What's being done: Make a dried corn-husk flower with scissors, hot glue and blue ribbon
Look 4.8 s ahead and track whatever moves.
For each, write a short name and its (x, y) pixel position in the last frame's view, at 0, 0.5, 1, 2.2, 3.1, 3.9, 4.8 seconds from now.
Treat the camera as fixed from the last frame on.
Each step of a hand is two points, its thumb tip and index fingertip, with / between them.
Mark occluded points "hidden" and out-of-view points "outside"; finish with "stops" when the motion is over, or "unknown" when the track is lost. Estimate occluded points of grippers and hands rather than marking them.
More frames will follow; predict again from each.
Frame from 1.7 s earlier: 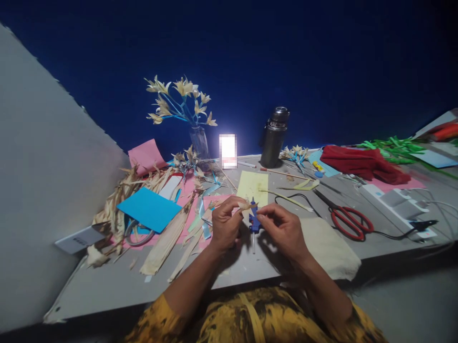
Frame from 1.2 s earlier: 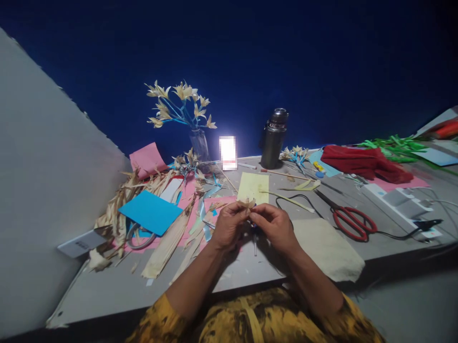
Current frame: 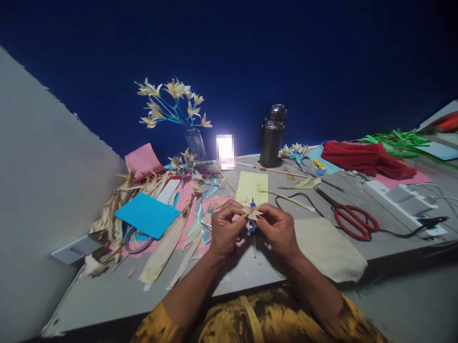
small corn-husk flower: (251, 213) (250, 220) (252, 214) (250, 211) (257, 214) (265, 268) (260, 291)
left hand: (250, 213)/(247, 218) (252, 222)/(246, 223) (253, 215)/(250, 217) (256, 216)/(252, 217) (253, 217)/(255, 220) (261, 274)/(263, 279) (261, 297)/(263, 301)
right hand: (254, 216)/(251, 216) (255, 221)/(252, 223) (255, 217)/(253, 217) (251, 217)/(253, 226) (263, 219)/(263, 219) (278, 261)/(275, 268) (283, 278)/(279, 281)

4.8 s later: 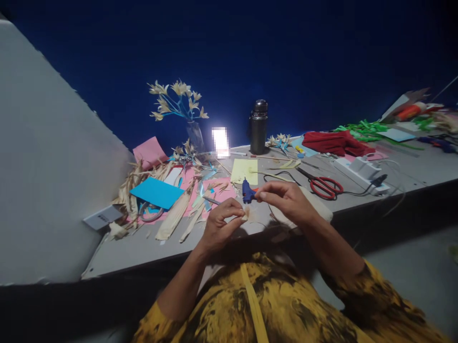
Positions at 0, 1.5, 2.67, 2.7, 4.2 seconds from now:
small corn-husk flower: (245, 214) (212, 172) (197, 162) (194, 161) (194, 203)
left hand: (246, 218)/(248, 220) (216, 171)/(214, 176) (203, 165)/(200, 168) (199, 163)/(197, 167) (197, 204)/(193, 210)
right hand: (257, 197)/(256, 202) (259, 156)/(259, 158) (249, 171)/(252, 176) (250, 171)/(252, 175) (227, 208)/(230, 208)

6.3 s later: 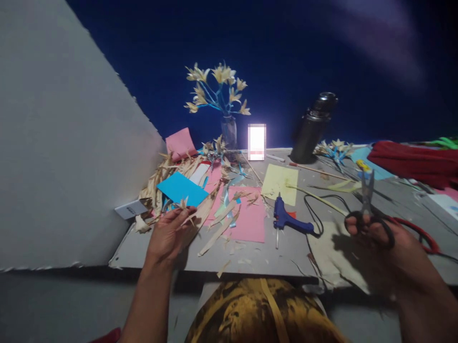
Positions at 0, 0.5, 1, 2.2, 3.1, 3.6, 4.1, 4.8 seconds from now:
small corn-husk flower: (185, 206) (210, 212) (230, 232) (229, 190) (166, 167) (170, 183) (173, 198) (190, 178)
small black-handled scissors: (367, 210) (346, 230) (368, 222) (312, 159) (298, 181) (293, 182) (293, 182) (311, 168)
roll of white tape: (174, 208) (174, 208) (174, 208) (174, 208) (174, 208) (178, 208) (182, 208) (221, 196)
left hand: (190, 209)/(187, 212) (213, 216)/(210, 218) (234, 238)/(235, 234) (235, 198)/(228, 199) (179, 171)/(176, 174) unknown
right hand: (356, 221)/(350, 223) (344, 238)/(334, 237) (358, 234)/(347, 235) (305, 173)/(305, 178) (291, 184)/(293, 188) (289, 187)/(292, 192) (290, 188)/(292, 193) (299, 187)/(292, 178)

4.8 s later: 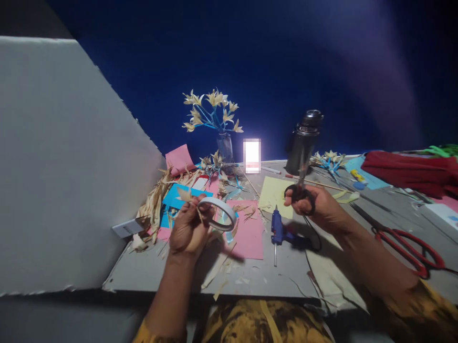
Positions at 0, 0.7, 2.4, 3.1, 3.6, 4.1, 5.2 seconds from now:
small corn-husk flower: (188, 197) (230, 208) (222, 209) (230, 211) (234, 214) (234, 215) (229, 215)
small black-handled scissors: (301, 187) (277, 210) (262, 232) (261, 232) (268, 227) (271, 233) (273, 230)
roll of white tape: (216, 214) (252, 222) (237, 226) (243, 226) (245, 232) stops
left hand: (198, 198)/(194, 202) (237, 212)/(238, 210) (234, 210)/(229, 215) (237, 210)/(234, 213) (244, 214)/(241, 215) (243, 215)/(241, 215) (238, 216)/(233, 222)
right hand: (292, 204)/(287, 194) (261, 233)/(265, 219) (254, 238)/(259, 225) (263, 235)/(258, 227) (270, 226)/(263, 221) (269, 229)/(263, 223) (273, 229)/(269, 222)

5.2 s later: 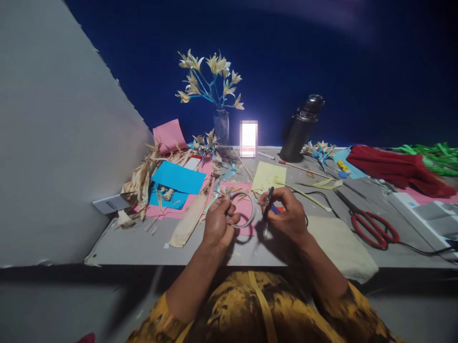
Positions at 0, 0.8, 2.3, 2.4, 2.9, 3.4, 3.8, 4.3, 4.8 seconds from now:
small corn-husk flower: (225, 193) (229, 198) (211, 198) (211, 196) (232, 199) (223, 195) (273, 195) (287, 203) (253, 205)
small black-handled scissors: (268, 208) (279, 197) (251, 216) (252, 214) (252, 223) (311, 218) (322, 213) (321, 215) (319, 217)
roll of white tape: (240, 210) (235, 225) (221, 221) (221, 221) (221, 216) (224, 211) stops
small cut piece of tape: hidden hidden hidden hidden hidden hidden hidden (291, 207) (274, 210)
left hand: (234, 194)/(228, 200) (237, 209)/(231, 209) (219, 204)/(213, 209) (217, 200)/(211, 204) (239, 207)/(233, 210) (228, 199)/(225, 200) (280, 201)/(268, 202) (296, 209)/(282, 211) (263, 207)/(260, 210)
right hand: (267, 207)/(264, 200) (265, 201)/(273, 195) (253, 224)/(256, 224) (256, 223)/(259, 222) (257, 231)/(263, 233) (303, 225)/(310, 222) (321, 219)/(328, 222) (305, 209)/(300, 211) (280, 204)/(278, 210)

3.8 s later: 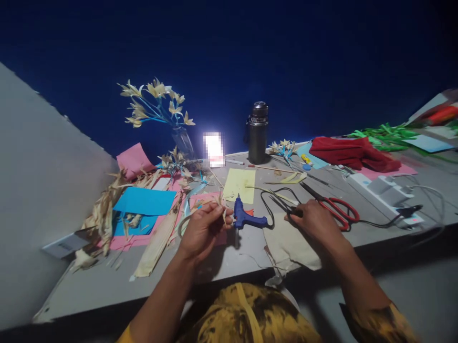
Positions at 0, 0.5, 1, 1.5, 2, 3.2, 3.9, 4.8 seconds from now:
small corn-husk flower: (223, 204) (236, 208) (207, 217) (202, 240) (202, 239) (193, 230) stops
small black-handled scissors: (291, 209) (286, 211) (282, 214) stops
small cut piece of tape: hidden (246, 211) (229, 217) (224, 234) (217, 228) (215, 228) (208, 227) (205, 235)
left hand: (227, 208)/(221, 211) (242, 212)/(235, 217) (213, 218)/(216, 221) (209, 244)/(213, 244) (201, 242)/(201, 246) (202, 231)/(200, 232) (203, 232)/(200, 230) (201, 234)/(196, 237)
right hand: (288, 215)/(296, 216) (257, 211)/(256, 213) (232, 210)/(234, 217) (227, 228)/(229, 232) (220, 223)/(223, 227) (216, 223)/(220, 227) (209, 221)/(214, 225) (204, 226)/(211, 227)

